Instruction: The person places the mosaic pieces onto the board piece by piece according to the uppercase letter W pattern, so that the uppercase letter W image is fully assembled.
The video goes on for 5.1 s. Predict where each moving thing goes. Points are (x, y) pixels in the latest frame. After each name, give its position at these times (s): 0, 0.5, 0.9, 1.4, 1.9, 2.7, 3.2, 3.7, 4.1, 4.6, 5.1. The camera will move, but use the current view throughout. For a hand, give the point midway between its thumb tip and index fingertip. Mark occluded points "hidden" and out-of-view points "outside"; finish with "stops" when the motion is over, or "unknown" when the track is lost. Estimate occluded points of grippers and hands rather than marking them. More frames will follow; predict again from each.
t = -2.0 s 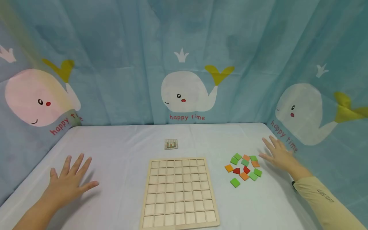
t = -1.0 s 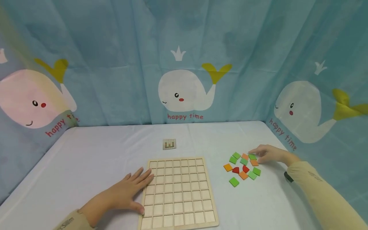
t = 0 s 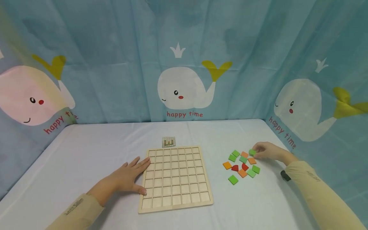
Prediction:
green square tile: (252, 153) (250, 144) (237, 138) (217, 143) (205, 150) (192, 160) (190, 161) stops
right hand: (251, 156) (247, 145) (235, 139) (216, 143) (204, 150) (190, 161) (187, 162) (187, 161) (197, 154) (216, 154) (224, 166)

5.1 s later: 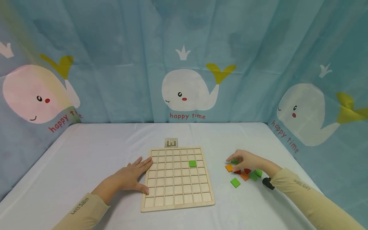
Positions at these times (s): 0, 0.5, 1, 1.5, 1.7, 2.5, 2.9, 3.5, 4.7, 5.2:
orange square tile: (229, 168) (229, 168) (230, 168) (226, 164) (225, 163) (208, 164) (201, 168) (196, 170) stops
right hand: (226, 168) (226, 170) (227, 171) (224, 167) (222, 165) (206, 165) (199, 169) (194, 171) (192, 171) (194, 169)

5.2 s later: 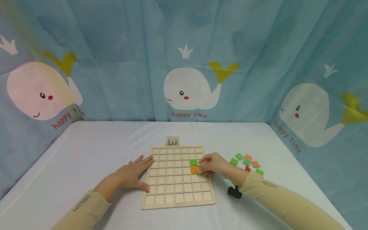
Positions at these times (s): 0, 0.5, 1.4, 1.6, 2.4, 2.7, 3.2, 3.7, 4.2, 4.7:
green square tile: (236, 182) (236, 182) (236, 182) (236, 182) (236, 182) (236, 182) (231, 172) (223, 169) (215, 171) (208, 174)
right hand: (195, 168) (207, 160) (230, 173) (234, 178) (235, 185) (235, 185) (230, 176) (221, 172) (213, 173) (206, 177)

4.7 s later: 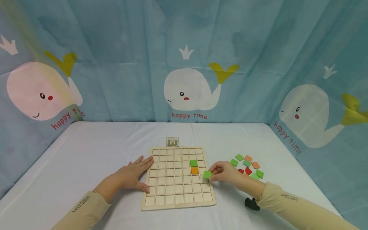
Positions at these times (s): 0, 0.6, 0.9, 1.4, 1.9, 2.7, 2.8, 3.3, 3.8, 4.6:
green square tile: (208, 174) (200, 178) (198, 178) stops
right hand: (206, 178) (198, 181) (196, 180) (194, 181) (193, 182) (204, 171) (207, 169) (219, 159) (229, 159) (237, 173)

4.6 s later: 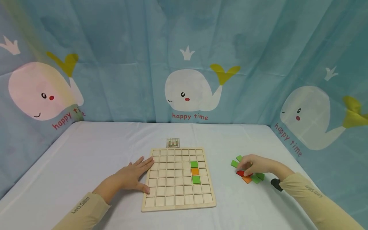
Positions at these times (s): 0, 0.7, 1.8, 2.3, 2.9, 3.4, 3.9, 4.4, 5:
red quarter-circle tile: (240, 173) (241, 173) (239, 166) (229, 169) (220, 173) (212, 178) (206, 183) (201, 186) (198, 187)
right hand: (237, 175) (239, 176) (233, 168) (225, 170) (217, 174) (209, 179) (204, 184) (198, 187) (196, 188)

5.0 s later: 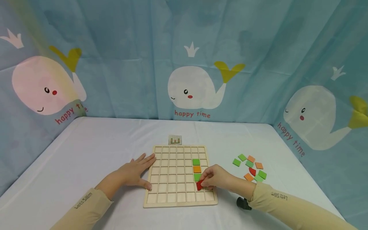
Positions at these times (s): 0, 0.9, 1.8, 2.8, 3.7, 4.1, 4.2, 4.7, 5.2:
right hand: (197, 186) (197, 185) (228, 157) (240, 157) stops

